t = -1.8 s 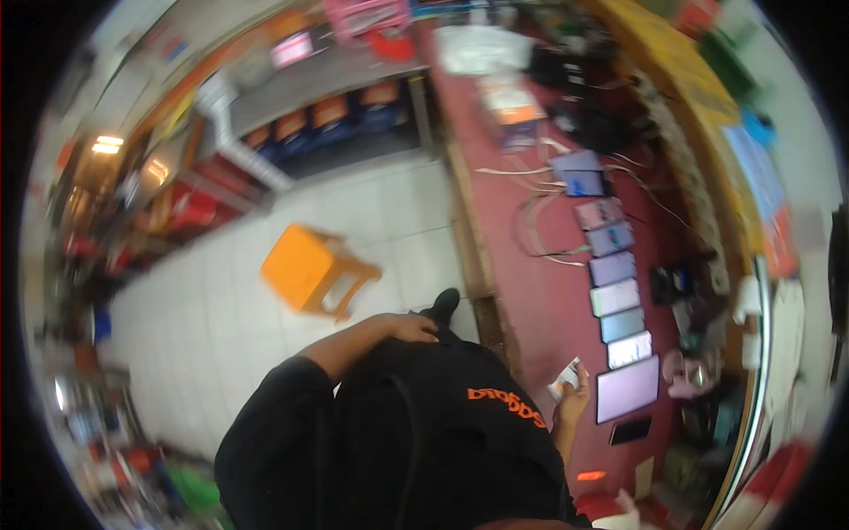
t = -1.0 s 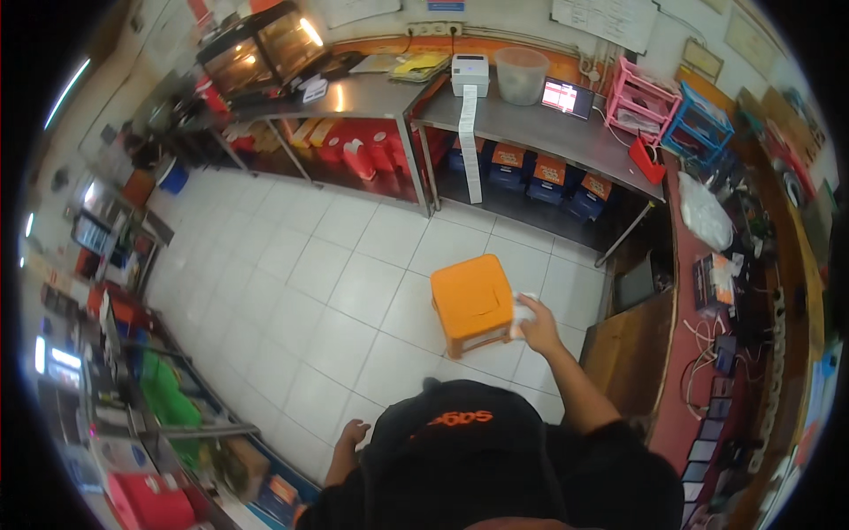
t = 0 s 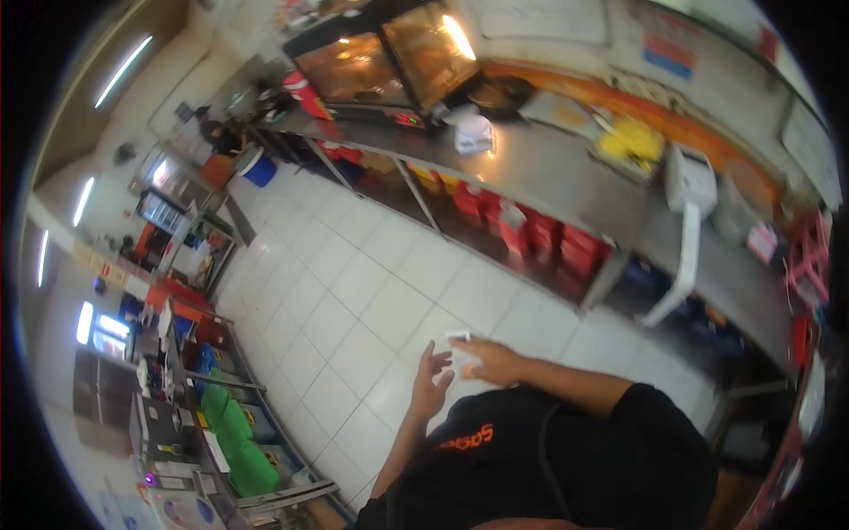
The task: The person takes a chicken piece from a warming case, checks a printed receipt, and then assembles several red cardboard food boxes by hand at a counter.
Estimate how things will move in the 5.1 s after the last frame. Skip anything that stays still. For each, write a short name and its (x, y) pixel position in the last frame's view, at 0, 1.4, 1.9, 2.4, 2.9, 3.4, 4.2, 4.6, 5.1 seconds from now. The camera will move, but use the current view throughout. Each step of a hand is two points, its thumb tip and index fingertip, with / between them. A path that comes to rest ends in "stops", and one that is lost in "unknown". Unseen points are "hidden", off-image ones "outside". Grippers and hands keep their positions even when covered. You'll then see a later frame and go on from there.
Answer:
small white order ticket: (463, 354) (362, 24) (369, 23) (376, 21) (375, 23) (375, 23) hidden hidden hidden
warming case glass door: hidden (335, 61) (335, 61) (335, 61) (335, 61) (343, 68) (370, 86) stops
left hand: (451, 373)/(432, 343) (336, 21)/(336, 14) (342, 16)/(344, 10) (345, 16)/(348, 9) (335, 26)/(328, 19) (326, 59)/(337, 52) (332, 101)/(333, 102) (335, 95)/(338, 98) (325, 106)/(327, 108)
right hand: (469, 368)/(453, 339) (429, 87)/(441, 76) (411, 104)/(423, 98) (414, 102)/(425, 96) (416, 101)/(426, 94) (443, 111)/(453, 104) (346, 84)/(346, 79) (345, 76)/(342, 71) (346, 75)/(343, 72)

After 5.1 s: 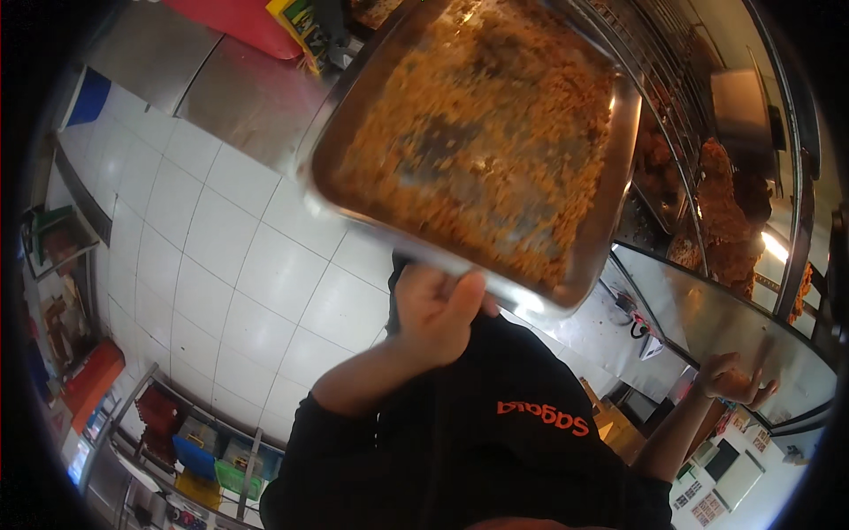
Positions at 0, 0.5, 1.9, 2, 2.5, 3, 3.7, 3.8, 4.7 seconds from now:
warming case glass door: (716, 329) (736, 350) (736, 350) (736, 350) (728, 333) (759, 396) hidden hidden hidden
metal tray with fried crumbs: (478, 146) (471, 202) (432, 190) (466, 154) (780, 229) hidden hidden hidden hidden
left hand: (478, 278)/(489, 281) (438, 377)/(454, 360) (467, 279)/(473, 290) (483, 241)/(490, 252) (699, 400)/(731, 385) (730, 371)/(759, 379) (699, 447)/(703, 445) (694, 449)/(697, 447) (712, 376)/(707, 373)
right hand: (744, 357)/(759, 367) (509, 160)/(514, 115) (548, 309)/(560, 288) (561, 336)/(572, 325) (590, 410)/(595, 401) (534, 481)/(527, 484) (606, 472)/(602, 467) (604, 472)/(599, 468) (634, 462)/(632, 462)

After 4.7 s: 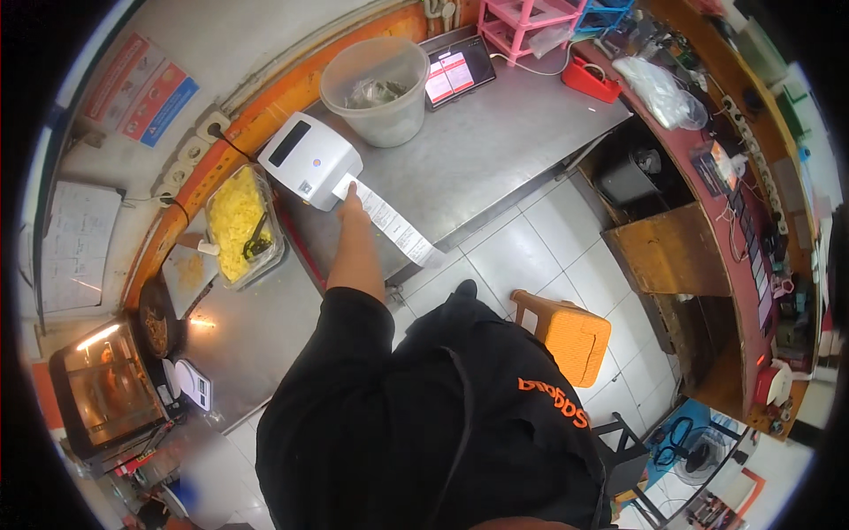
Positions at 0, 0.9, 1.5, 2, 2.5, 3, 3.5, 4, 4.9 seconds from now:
long printed receipt: (393, 225) (553, 150) (709, 195) (707, 229) (668, 197) hidden hidden hidden hidden
left hand: (350, 182)/(356, 192) (593, 91)/(584, 103) (711, 76)/(697, 68) (742, 203)/(735, 203) (692, 174)/(692, 179) (674, 137)/(668, 135) (708, 234)/(699, 229) (773, 340)/(766, 342) unknown
right hand: (574, 407)/(579, 403) (580, 190)/(575, 157) (765, 283)/(767, 275) (744, 216)/(744, 212) (716, 185)/(713, 177) (721, 284)/(720, 287) (724, 347)/(715, 345) (758, 378)/(752, 374) (745, 403)/(741, 404)

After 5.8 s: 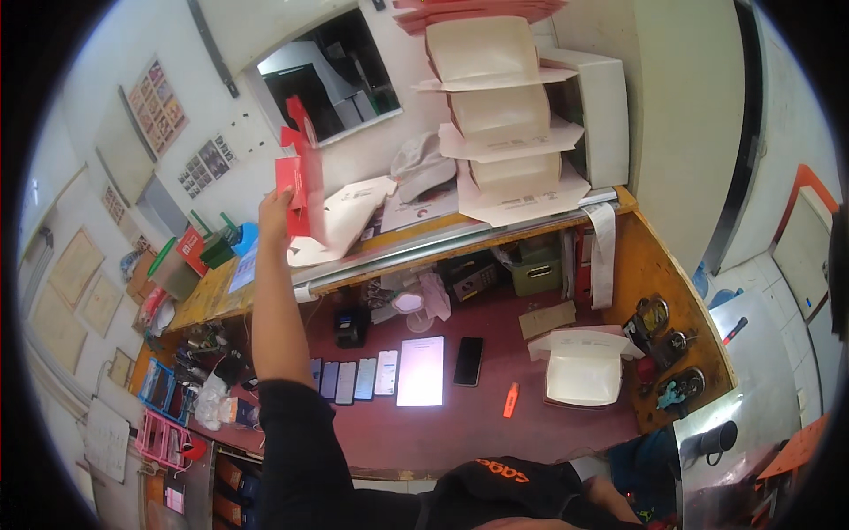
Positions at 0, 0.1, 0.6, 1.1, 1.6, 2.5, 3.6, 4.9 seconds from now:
red cardboard food box: (300, 179) (296, 187) (437, 413) (447, 427) (446, 407) (453, 427) (465, 449) (464, 465)
left hand: (293, 186)/(300, 186) (285, 212)/(292, 203) (408, 397)/(435, 375) (452, 443)/(471, 422) (464, 440)/(479, 440) (459, 462)/(445, 459) (452, 468)/(447, 432) (473, 474)/(467, 477)
right hand: (579, 493)/(578, 492) (570, 459)/(575, 459) (488, 466)/(458, 453) (491, 474)/(480, 446) (487, 444)/(480, 408) (474, 450)/(467, 439) (488, 445)/(473, 432) (489, 468)/(477, 462)

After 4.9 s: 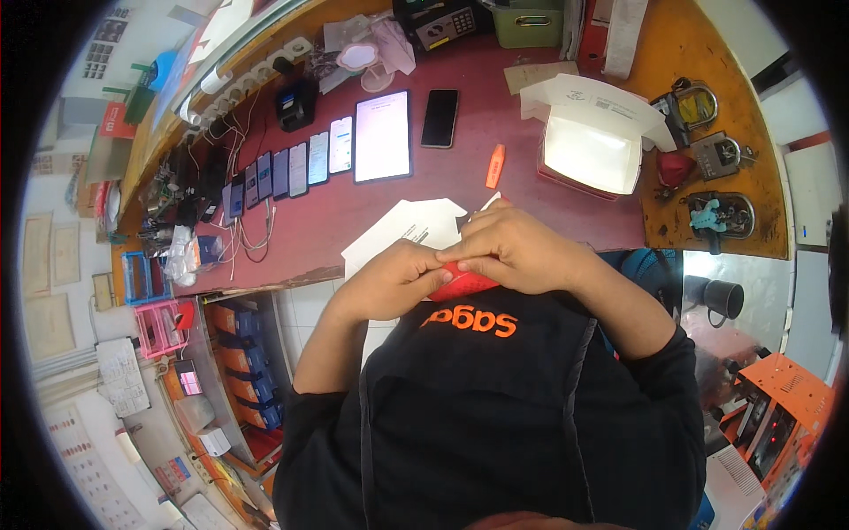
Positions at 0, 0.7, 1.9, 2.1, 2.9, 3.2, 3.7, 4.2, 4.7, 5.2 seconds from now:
red cardboard food box: (431, 258) (398, 226) (499, 58) (570, 141) (654, 248) (603, 209) (564, 156) (563, 142) (565, 129) (571, 136)
stack of folded red food boxes: (590, 142) (590, 142) (590, 142) (590, 142) (577, 139) (525, 155) (552, 171) (581, 152) (588, 147) (597, 147)
left hand: (445, 275)/(438, 280) (364, 153)/(380, 131) (438, 155)/(457, 145) (476, 154)/(483, 152) (534, 148)/(524, 133) (511, 172)/(507, 162) (491, 170)/(506, 176) (536, 177)/(524, 139) (574, 197)/(565, 194) (591, 183)/(578, 181)
right hand: (471, 264)/(451, 254) (454, 255)/(434, 218) (610, 236)/(659, 116) (626, 209)/(637, 141) (672, 296)/(687, 268) (644, 250)/(660, 218) (600, 179)/(618, 149) (588, 214)/(613, 170) (585, 209)/(583, 206) (593, 204)/(592, 196)

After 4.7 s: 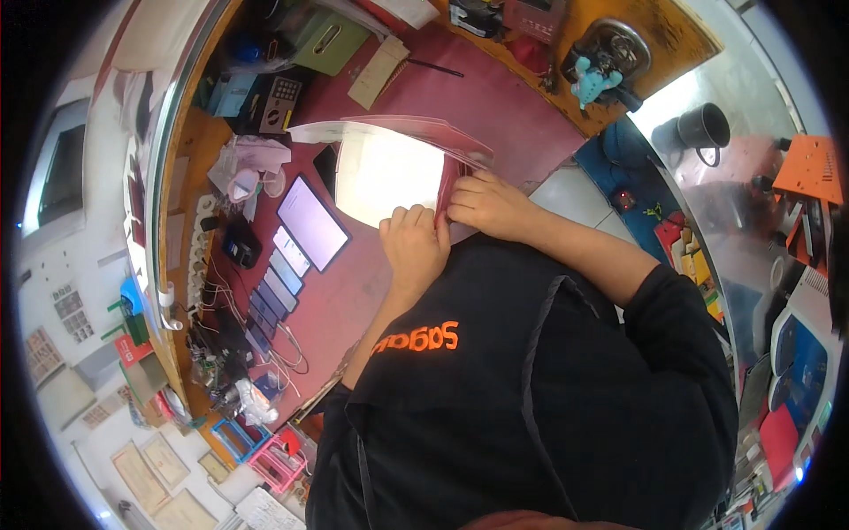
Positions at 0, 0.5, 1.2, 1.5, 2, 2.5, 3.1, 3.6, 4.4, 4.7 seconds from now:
red cardboard food box: (387, 170) (394, 172) (393, 172) (388, 173) (399, 167) (389, 178) (460, 159) (491, 137) (497, 119) (495, 118)
stack of folded red food boxes: (424, 159) (434, 149) (438, 150) (436, 146) (444, 143) (417, 146) (461, 152) (494, 130) (507, 104) (507, 106)
black mug: (703, 129) (703, 129) (703, 129) (703, 129) (703, 129) (703, 129) (703, 129) (703, 129) (695, 116) (691, 105)
left hand: (445, 218)/(434, 224) (450, 192)/(440, 199) (458, 184)/(442, 198) (460, 173)/(446, 178) (446, 179)/(429, 179) (363, 208)/(342, 202) (425, 199)/(419, 174) (452, 165)/(446, 143) (448, 127)/(449, 114) (418, 154)/(407, 138)
right hand: (464, 219)/(462, 215) (469, 206)/(464, 198) (478, 177)/(467, 168) (478, 178)/(470, 171) (485, 164)/(477, 156) (438, 134)/(436, 127) (502, 126)/(499, 131) (530, 165)/(552, 116) (719, 138)/(729, 144) (730, 133)/(723, 132)

